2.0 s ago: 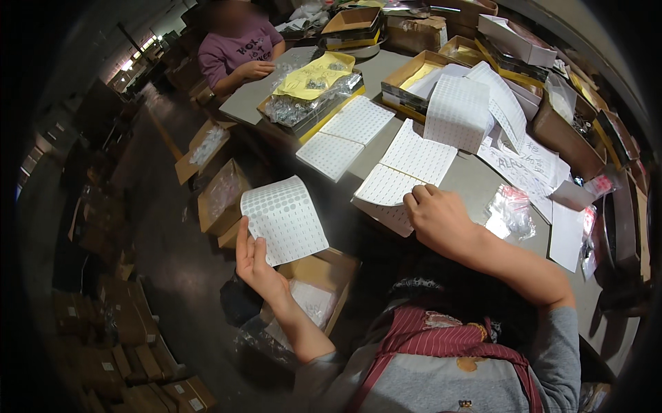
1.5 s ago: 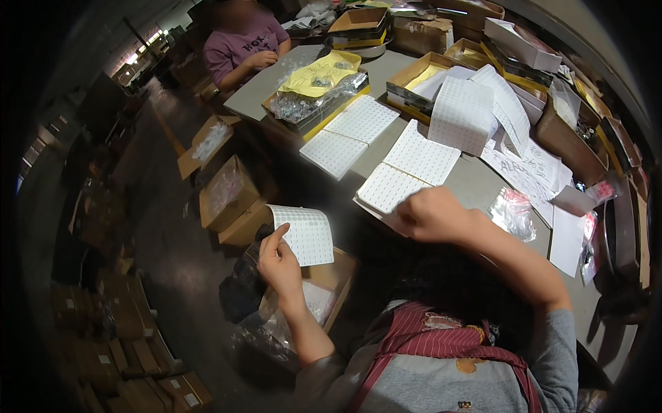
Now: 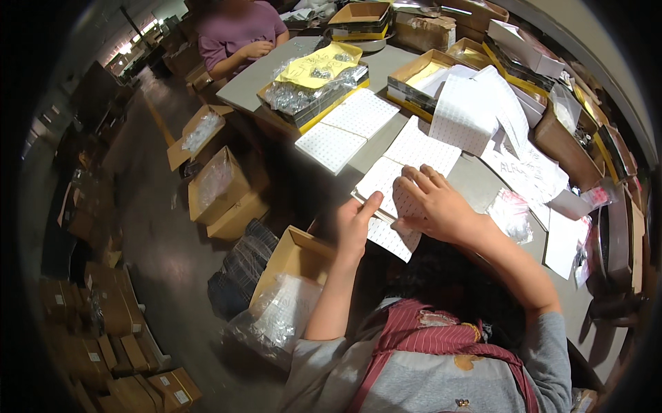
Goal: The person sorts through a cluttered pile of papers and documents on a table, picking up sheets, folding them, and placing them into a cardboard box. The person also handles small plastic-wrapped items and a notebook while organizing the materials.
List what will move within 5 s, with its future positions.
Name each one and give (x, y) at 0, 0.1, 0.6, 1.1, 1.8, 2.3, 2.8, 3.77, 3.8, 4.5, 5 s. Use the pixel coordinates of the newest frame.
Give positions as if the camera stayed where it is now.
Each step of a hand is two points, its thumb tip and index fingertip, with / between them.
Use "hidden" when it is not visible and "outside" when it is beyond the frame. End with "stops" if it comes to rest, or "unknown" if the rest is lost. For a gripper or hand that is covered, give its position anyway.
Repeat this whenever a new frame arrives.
partly used white sticker sheet: (393, 237) (394, 241) (430, 242) (431, 247) (420, 259) (407, 295) (334, 327) (375, 326) (373, 326) (383, 214) (500, 168)
full white sticker sheet: hidden hidden hidden hidden hidden (423, 234) (284, 259) (359, 220) (364, 211) (437, 88) (437, 88)
thick rubber-banded stack of sticker sheets: (408, 170) (409, 169) (431, 164) (433, 165) (429, 168) (420, 165) (435, 170) (506, 149) (506, 149) (506, 149) (447, 174)
left hand: (377, 195)/(382, 195) (380, 198)/(382, 197) (391, 175)/(419, 191) (403, 179)/(423, 196) (404, 205)/(419, 206) (397, 242)/(405, 244) (290, 281)/(323, 285) (316, 234)/(365, 220) (317, 230)/(364, 214) (352, 203)/(341, 183) (442, 240)/(455, 215)
right hand: (413, 217)/(403, 183) (416, 221)/(405, 184) (425, 216)/(418, 173) (428, 221)/(420, 177) (423, 215)/(427, 196) (418, 193)/(427, 190) (394, 220)/(403, 204) (415, 181)/(392, 211) (415, 177)/(401, 196) (477, 129)/(466, 143) (522, 158)/(519, 134)

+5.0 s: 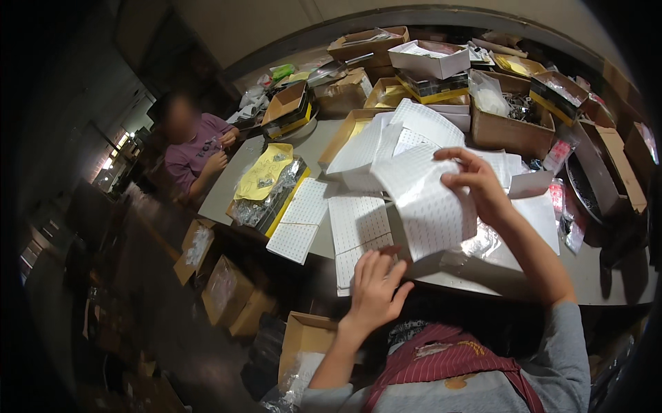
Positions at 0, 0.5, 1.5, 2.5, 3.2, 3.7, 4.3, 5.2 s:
partly used white sticker sheet: (429, 201) (464, 179) (498, 147) (487, 164) (480, 248) (483, 277) (498, 299) (473, 301)
thick rubber-banded stack of sticker sheets: (362, 242) (354, 237) (347, 235) stops
left hand: (406, 284)/(405, 261) (370, 280)/(365, 276) (405, 235)/(405, 217) (434, 217)/(438, 199) (453, 284)/(463, 255) (459, 295)/(470, 269) (479, 322)/(493, 293) (457, 287)/(454, 265)
right hand: (445, 182)/(436, 159) (480, 155)/(471, 135) (528, 130)/(516, 105) (527, 146)/(509, 116) (524, 217)/(515, 198) (538, 239)/(538, 218) (507, 319)/(514, 277) (497, 303)/(495, 279)

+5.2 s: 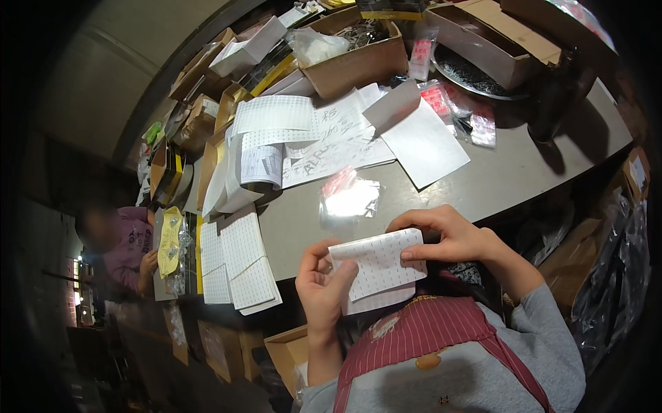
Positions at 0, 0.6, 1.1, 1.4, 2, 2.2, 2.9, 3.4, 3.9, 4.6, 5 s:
partly used white sticker sheet: (378, 267) (384, 274) (366, 271) (363, 270) (367, 270) (367, 271) (370, 274) stops
left hand: (351, 263)/(337, 243) (355, 268)/(354, 257) (350, 271)/(338, 248) (347, 270)/(332, 245) (359, 267)/(342, 244) stops
right hand: (407, 257)/(393, 231) (399, 253)/(401, 247) (395, 248)/(389, 234) (401, 238)/(394, 219) (374, 287)/(359, 259) (378, 284)/(364, 256) (384, 282)/(369, 253) (387, 275)/(383, 252) (378, 285)/(379, 269) (377, 287)/(367, 265) (381, 282)/(377, 261)

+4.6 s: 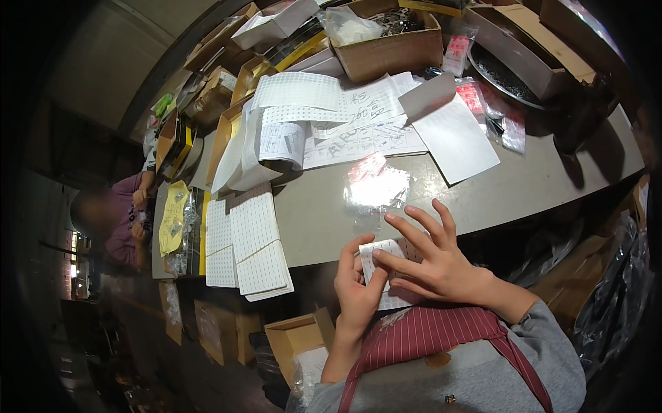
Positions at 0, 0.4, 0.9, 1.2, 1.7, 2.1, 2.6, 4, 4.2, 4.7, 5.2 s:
partly used white sticker sheet: (392, 271) (395, 268) (395, 269) (394, 270) (404, 270) (411, 272) (412, 269) (398, 277) (403, 267) (419, 259) (444, 256)
left hand: (383, 263)/(368, 235) (384, 262)/(366, 235) (382, 263)/(365, 238) (380, 263)/(363, 240) (388, 262)/(380, 248) (389, 266)/(387, 254) (389, 266)/(391, 254) (389, 256)/(390, 253) (385, 253)/(386, 249) (397, 266)/(392, 254) (433, 257)/(428, 249)
right hand: (398, 282)/(390, 258) (403, 277)/(402, 255) (410, 275)/(412, 254) (423, 264)/(424, 242) (435, 260)/(429, 227) (434, 257)/(428, 231) (436, 253)/(428, 229) (413, 259)/(404, 246) (411, 227)/(406, 214) (410, 189)/(415, 177) (432, 196)/(435, 179)

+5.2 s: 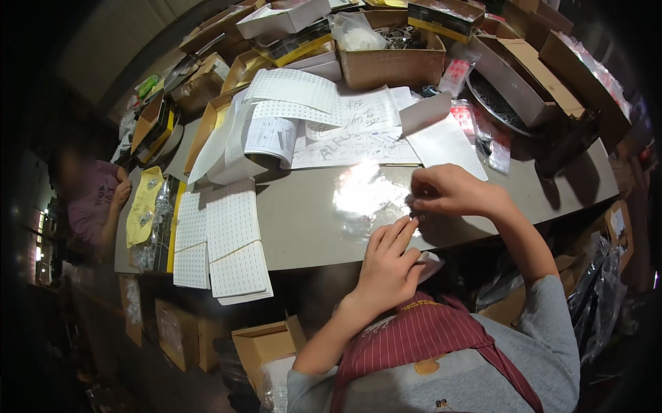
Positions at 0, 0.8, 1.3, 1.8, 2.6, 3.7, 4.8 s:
left hand: (418, 267)/(414, 259) (419, 268)/(411, 261) (417, 268)/(412, 259) (414, 259)/(406, 257) (410, 255)/(405, 255) (419, 255)/(412, 250) (415, 262)/(411, 256)
right hand: (421, 207)/(424, 191) (399, 196)/(392, 183) (401, 190)/(395, 179) (430, 217)/(428, 199) (429, 256)/(430, 241) (403, 194)/(401, 185) (409, 188)/(405, 180)

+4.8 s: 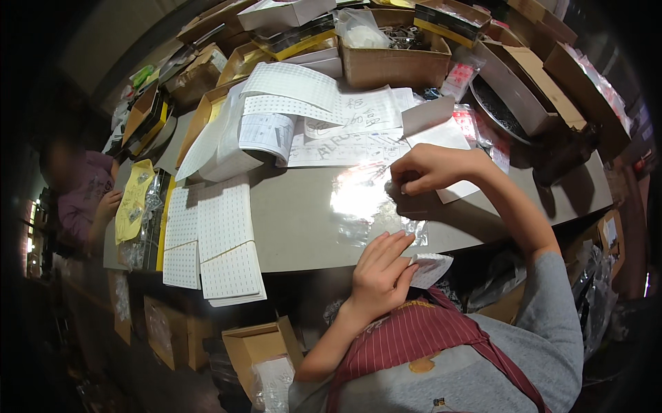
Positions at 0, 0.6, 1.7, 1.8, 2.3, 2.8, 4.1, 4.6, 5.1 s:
partly used white sticker sheet: (430, 269) (431, 270) (431, 272) (432, 273) (428, 269) (429, 267) (415, 266) (420, 258) (420, 251)
bunch of small clear plastic bags: (372, 201) (375, 201) (376, 201) (377, 201) (370, 199) (384, 183) (381, 194) stops
left hand: (412, 267)/(408, 261) (413, 265)/(406, 262) (415, 265)/(407, 264) (414, 265)/(408, 261) (416, 262)/(406, 260) (421, 259)/(414, 255) (384, 274)/(386, 260) (286, 340)/(282, 334) (280, 412)/outside
right hand: (408, 192)/(404, 183) (410, 188)/(420, 179) (436, 189)/(424, 176) (430, 188)/(417, 173) (415, 175)/(407, 168) (425, 158)/(427, 150) (439, 266)/(430, 253) (442, 256)/(438, 239) (442, 242)/(439, 226)

